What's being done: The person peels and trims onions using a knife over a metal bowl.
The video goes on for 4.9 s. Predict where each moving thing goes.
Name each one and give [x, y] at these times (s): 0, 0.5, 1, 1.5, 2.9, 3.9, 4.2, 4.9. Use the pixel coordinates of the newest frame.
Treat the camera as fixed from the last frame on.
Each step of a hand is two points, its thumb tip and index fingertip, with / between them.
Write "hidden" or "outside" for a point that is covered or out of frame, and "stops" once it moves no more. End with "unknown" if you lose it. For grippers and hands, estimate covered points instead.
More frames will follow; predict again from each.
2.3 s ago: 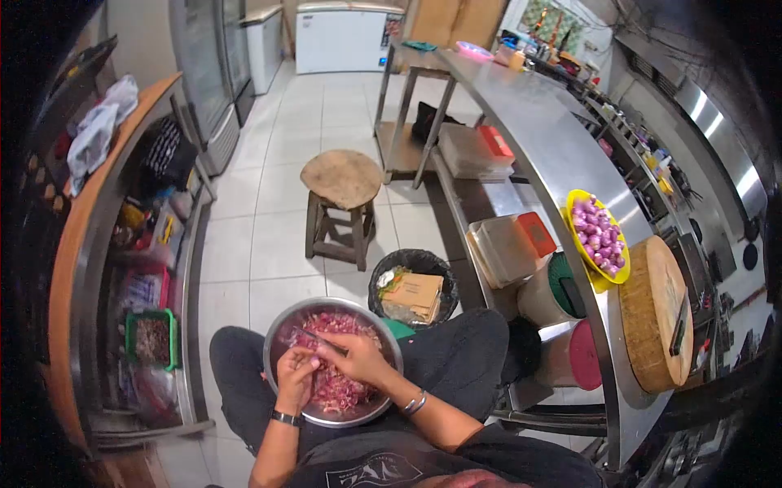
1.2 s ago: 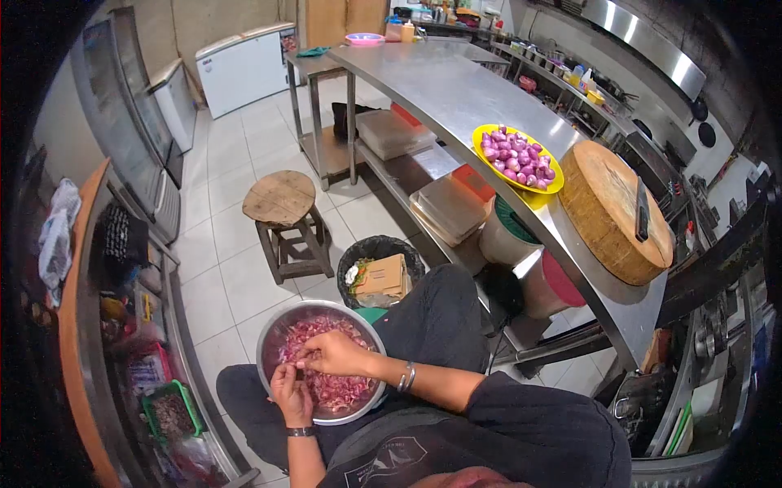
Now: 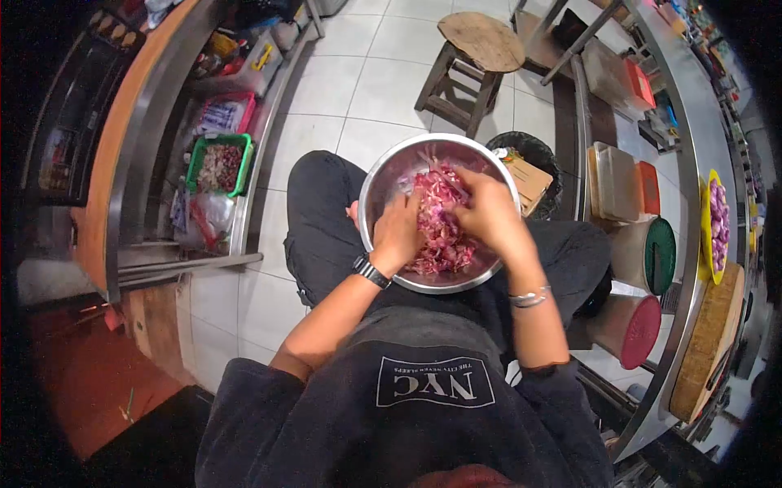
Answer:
small paring knife: hidden hidden [453, 174] [459, 188] [428, 189] [427, 184] [427, 186] [428, 191]
left hand: [421, 231]/[417, 191] [425, 222]/[419, 212] [411, 205]/[412, 188] [428, 202]/[427, 189] [410, 192]/[419, 187] [416, 185]/[428, 181] [411, 183]/[421, 178] [414, 188]/[420, 180]
right hand: [455, 206]/[458, 168] [452, 217]/[452, 201] [454, 203]/[457, 189] [443, 196]/[444, 178] [435, 197]/[433, 180] [438, 194]/[436, 186] [445, 189]/[442, 185] [437, 199]/[435, 182]

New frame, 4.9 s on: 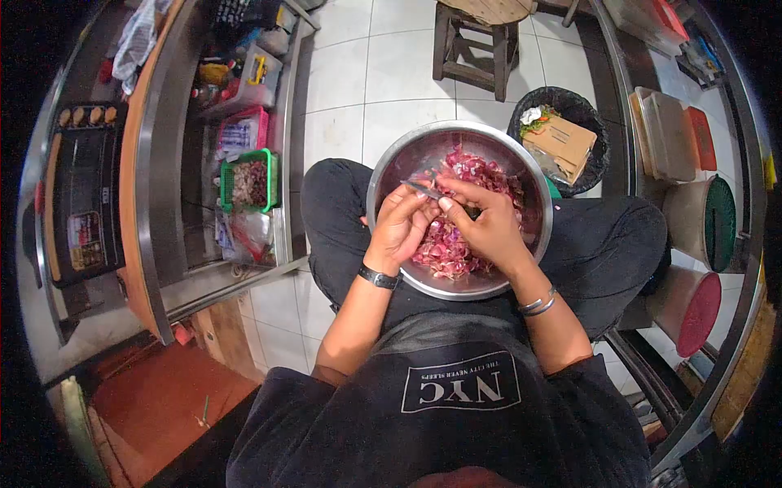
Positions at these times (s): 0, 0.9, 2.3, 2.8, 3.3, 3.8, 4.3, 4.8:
small paring knife: [434, 195] [446, 173] [432, 196] [442, 186] [446, 173] [436, 185] [444, 175] [465, 159]
right hand: [445, 204]/[441, 182] [458, 188]/[453, 173] [445, 205]/[435, 187] [453, 194]/[443, 181] [459, 190]/[452, 174] [450, 197]/[438, 184] [457, 191]/[447, 177] [472, 179]/[465, 163]

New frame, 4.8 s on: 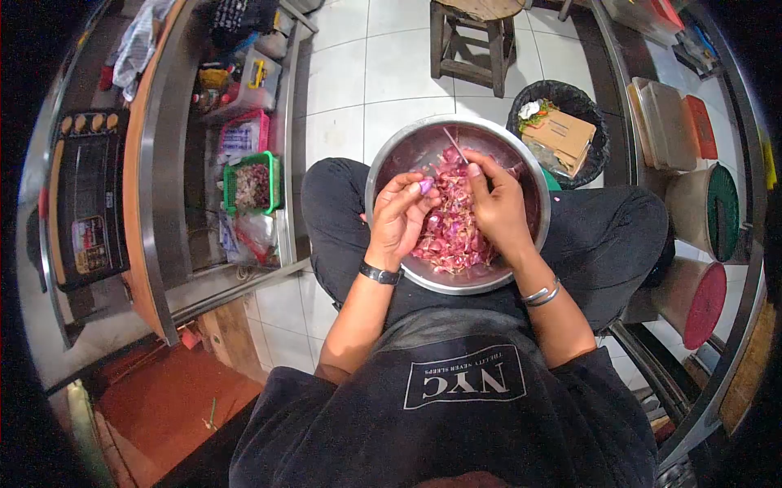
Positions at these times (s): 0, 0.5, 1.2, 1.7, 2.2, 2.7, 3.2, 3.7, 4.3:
small paring knife: [461, 152] [437, 171] [435, 183] [436, 175] [435, 181] [438, 171] [437, 175] [437, 179] [451, 169]
right hand: [468, 172]/[460, 156] [453, 186]/[446, 170] [448, 193]/[437, 176] [454, 187]/[442, 174] [449, 192]/[438, 179] [453, 188]/[444, 179] [449, 195]/[436, 180] [451, 193]/[439, 178] [459, 184]/[452, 172]

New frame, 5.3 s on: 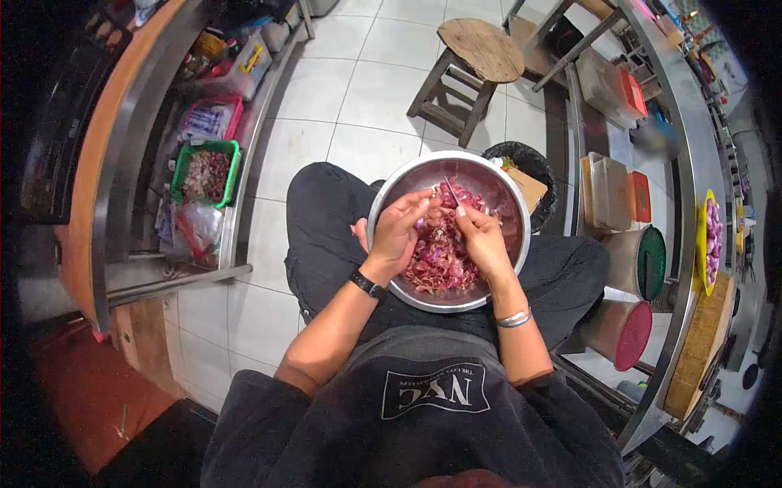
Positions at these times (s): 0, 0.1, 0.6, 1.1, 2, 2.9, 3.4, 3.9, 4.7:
small paring knife: [455, 198] [449, 201] [453, 209] hidden hidden [523, 176] stops
small red onion: [429, 205] [430, 207] [424, 223] [497, 208] hidden hidden hidden hidden hidden
pile of red onion peels: [442, 244] [442, 244] [442, 244] [442, 244] [442, 244] [459, 240] [449, 236] stops
left hand: [422, 201]/[432, 193] [426, 205]/[432, 196] [418, 201]/[424, 198] [434, 214]/[433, 209] [436, 223]/[430, 218] [448, 215]/[462, 194] [421, 242]/[425, 234] [436, 253]/[439, 239] [439, 263]/[444, 254]
right hand: [454, 211]/[446, 202] [452, 214]/[447, 199] [427, 230]/[438, 212] [501, 213]/[509, 203] [662, 205]/[657, 189] [511, 197]/[513, 188] stops

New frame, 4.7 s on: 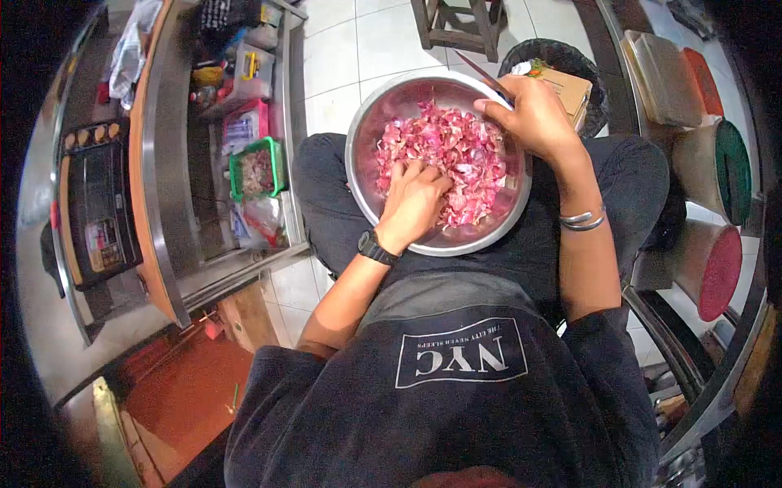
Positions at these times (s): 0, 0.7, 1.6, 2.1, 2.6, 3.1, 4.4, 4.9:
small paring knife: [491, 81] [489, 80] [489, 80] [489, 82] [489, 83] [490, 83] hidden [447, 100]
pile of red onion peels: [447, 163] [450, 167] [439, 154] [452, 163] [460, 154] [442, 154] [419, 160] [420, 170]
left hand: [442, 200]/[444, 189] [414, 167]/[417, 155] [473, 214]/[485, 200] [462, 148]/[473, 137] [416, 130]/[428, 110] [435, 189]/[422, 187] [428, 196]/[423, 193] [409, 165]/[409, 158]
right hand: [482, 104]/[489, 94] [483, 105]/[488, 91] [482, 105]/[487, 94] [484, 107]/[491, 99] [486, 106]/[488, 93] [483, 106]/[487, 94] [441, 151]/[431, 131] [448, 139]/[441, 115]

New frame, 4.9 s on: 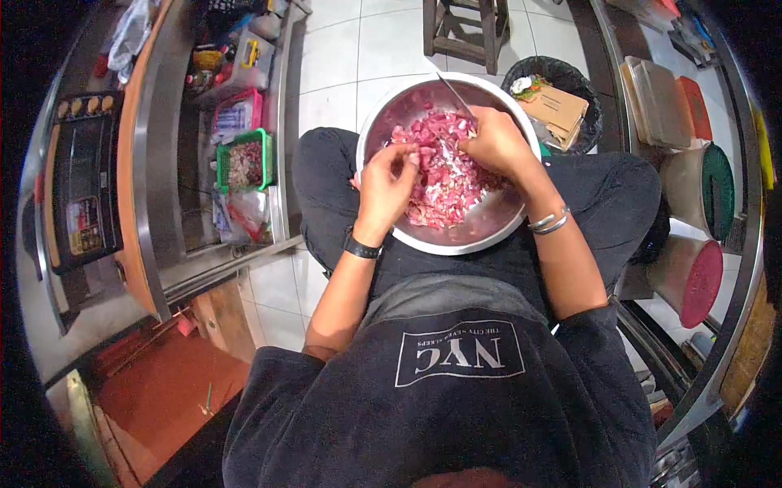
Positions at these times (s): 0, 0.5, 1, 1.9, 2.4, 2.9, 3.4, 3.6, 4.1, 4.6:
small paring knife: [463, 105] [435, 139] [480, 95] [472, 101] [463, 112] [430, 117] [409, 137] [410, 137] [411, 143] [413, 133]
small red onion: hidden hidden hidden hidden [429, 147] [408, 139] [403, 136] [404, 137] [408, 150] [418, 147]
pile of red onion peels: [442, 168] [450, 170] [450, 160] [451, 157] stops
left hand: [419, 164]/[418, 157] [431, 163]/[436, 163] [401, 144]/[410, 130] [442, 193]/[449, 181] [428, 152]/[430, 142] [404, 140]/[411, 128] [403, 143]/[406, 130] [405, 144]/[407, 132] [409, 149]/[408, 145] [404, 148]/[408, 133]
right hand: [461, 142]/[455, 119] [451, 166]/[439, 139] [465, 143]/[449, 110] [470, 136]/[454, 90] [462, 140]/[443, 101] [439, 133]/[444, 101] [428, 145]/[414, 126] [429, 147]/[416, 130] [428, 150]/[418, 138] [432, 142]/[421, 136]

